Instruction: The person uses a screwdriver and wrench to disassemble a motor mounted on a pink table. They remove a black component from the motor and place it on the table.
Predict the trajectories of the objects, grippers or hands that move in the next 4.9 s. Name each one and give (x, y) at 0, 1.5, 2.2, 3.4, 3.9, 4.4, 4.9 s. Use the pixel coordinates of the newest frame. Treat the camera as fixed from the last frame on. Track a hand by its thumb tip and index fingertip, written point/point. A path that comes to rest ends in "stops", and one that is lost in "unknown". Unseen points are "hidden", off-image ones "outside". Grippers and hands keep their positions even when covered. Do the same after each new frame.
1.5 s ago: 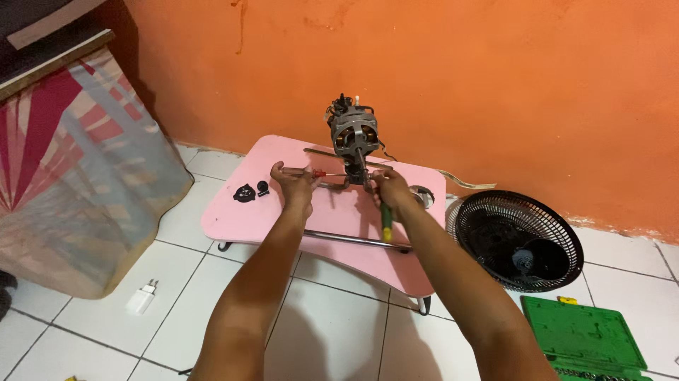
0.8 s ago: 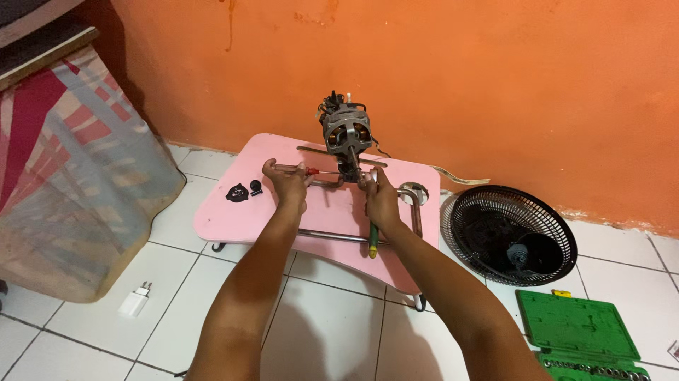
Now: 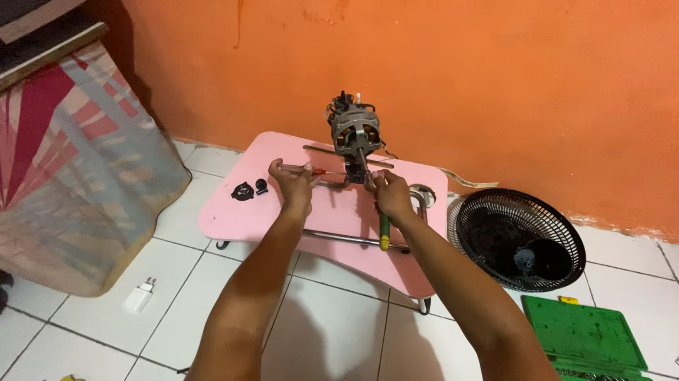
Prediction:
right hand: (374, 171)/(369, 183) (375, 171)/(371, 180) (376, 166)/(368, 181) (376, 177)/(377, 162) (377, 178)/(377, 174) (378, 170)/(373, 172) (378, 172)/(371, 170)

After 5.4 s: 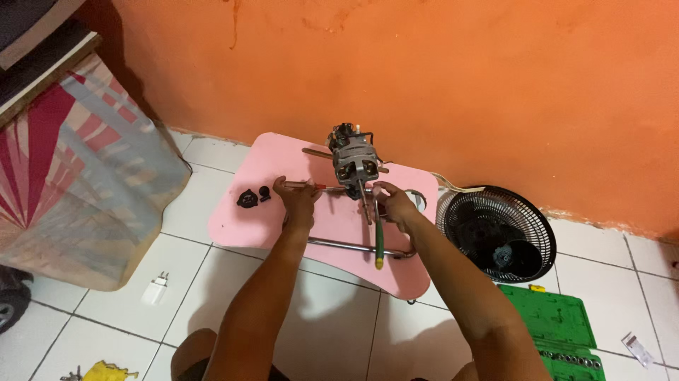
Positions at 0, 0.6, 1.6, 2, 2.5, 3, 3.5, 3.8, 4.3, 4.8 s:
left hand: (312, 182)/(289, 177) (312, 181)/(289, 176) (313, 182)/(290, 177) (313, 182)/(289, 177) (314, 177)/(290, 179) (304, 175)/(286, 176) stops

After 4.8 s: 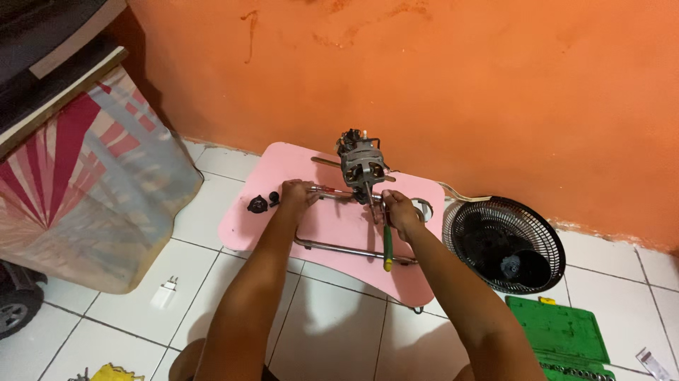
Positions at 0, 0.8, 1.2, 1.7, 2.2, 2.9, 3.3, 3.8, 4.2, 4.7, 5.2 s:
red and clear screwdriver: (321, 193) (327, 210) (337, 215) (343, 217) hidden hidden hidden hidden hidden hidden hidden
green-handled ratchet wrench: (387, 235) (370, 230) (366, 234) (358, 238) (363, 243) stops
left hand: (309, 179)/(307, 179) (319, 198)/(310, 198) (329, 210)/(318, 209) (336, 210)/(332, 202) (349, 194)/(355, 190) (354, 196)/(356, 189) (354, 195)/(356, 191) (349, 196)/(351, 191) (352, 193)/(351, 188) (327, 176)/(334, 170) (375, 179)/(334, 149)
right hand: (383, 190)/(375, 193) (399, 197)/(390, 201) (403, 217)/(403, 218) (395, 223)/(401, 225) (384, 194)/(381, 195) (372, 191)/(371, 201) stops

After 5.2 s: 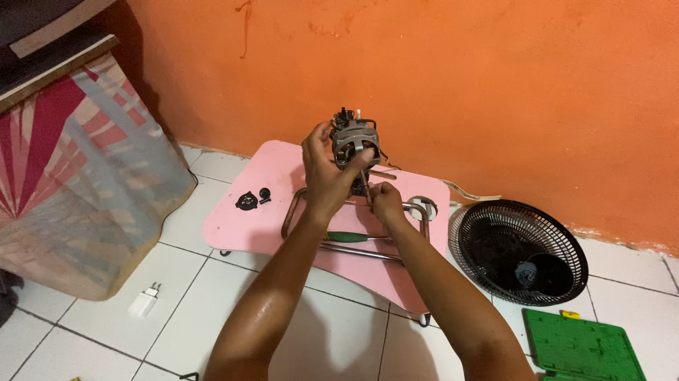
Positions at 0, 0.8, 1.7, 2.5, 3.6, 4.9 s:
red and clear screwdriver: hidden hidden hidden hidden (338, 203) (317, 186)
left hand: (368, 155)/(325, 126) (370, 153)/(338, 140) (346, 191)/(352, 186) (347, 188)/(350, 184) (326, 212)/(324, 200) (300, 180)/(292, 178)
right hand: (370, 182)/(371, 195) (369, 184)/(369, 195) (370, 183)/(370, 192) (370, 183)/(370, 189) (373, 223)/(382, 219) (366, 193)/(366, 206)

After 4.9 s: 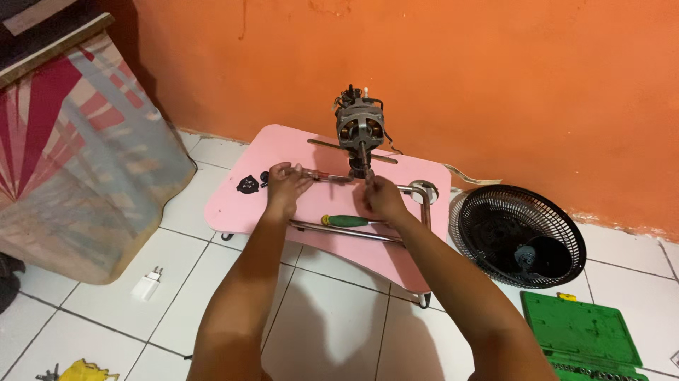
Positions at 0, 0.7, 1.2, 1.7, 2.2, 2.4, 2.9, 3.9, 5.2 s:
red and clear screwdriver: (316, 174) (316, 167) (315, 168) (316, 168) (317, 169) (317, 169) (318, 170) (321, 172) (311, 158)
green-handled ratchet wrench: (358, 221) (382, 225) (401, 214) (391, 221) (391, 220) (391, 219) (390, 220) (391, 218) (384, 213)
left hand: (299, 167)/(291, 166) (297, 163)/(287, 162) (296, 162)/(287, 161) (296, 162)/(287, 161) (297, 162)/(288, 160) (298, 161)/(290, 161) (300, 162)/(293, 164) (306, 170)/(300, 167) (305, 157)/(287, 145)
right hand: (366, 180)/(366, 193) (369, 208)/(380, 205) (392, 189)/(405, 174) (381, 187)/(386, 168) (381, 188)/(383, 168) (379, 187)/(381, 173) (382, 189)/(388, 169) (384, 169)/(377, 177) (380, 166)/(377, 177)

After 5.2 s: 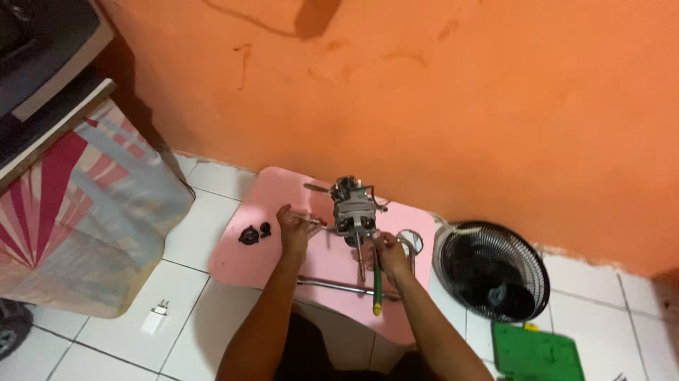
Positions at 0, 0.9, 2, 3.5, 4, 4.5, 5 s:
red and clear screwdriver: (315, 220) (313, 230) (315, 228) (316, 226) (316, 225) (314, 226) (305, 230)
left hand: (310, 220)/(293, 206) (308, 221)/(295, 221) (304, 215)/(302, 222) (304, 217)/(299, 213) (305, 215)/(298, 214) (306, 214)/(295, 216) (297, 222)/(285, 218)
right hand: (376, 235)/(372, 241) (375, 234)/(370, 245) (375, 243)/(373, 241) (377, 238)/(374, 243) (375, 241)/(373, 237) (377, 239)/(374, 237) (389, 235)/(386, 240)

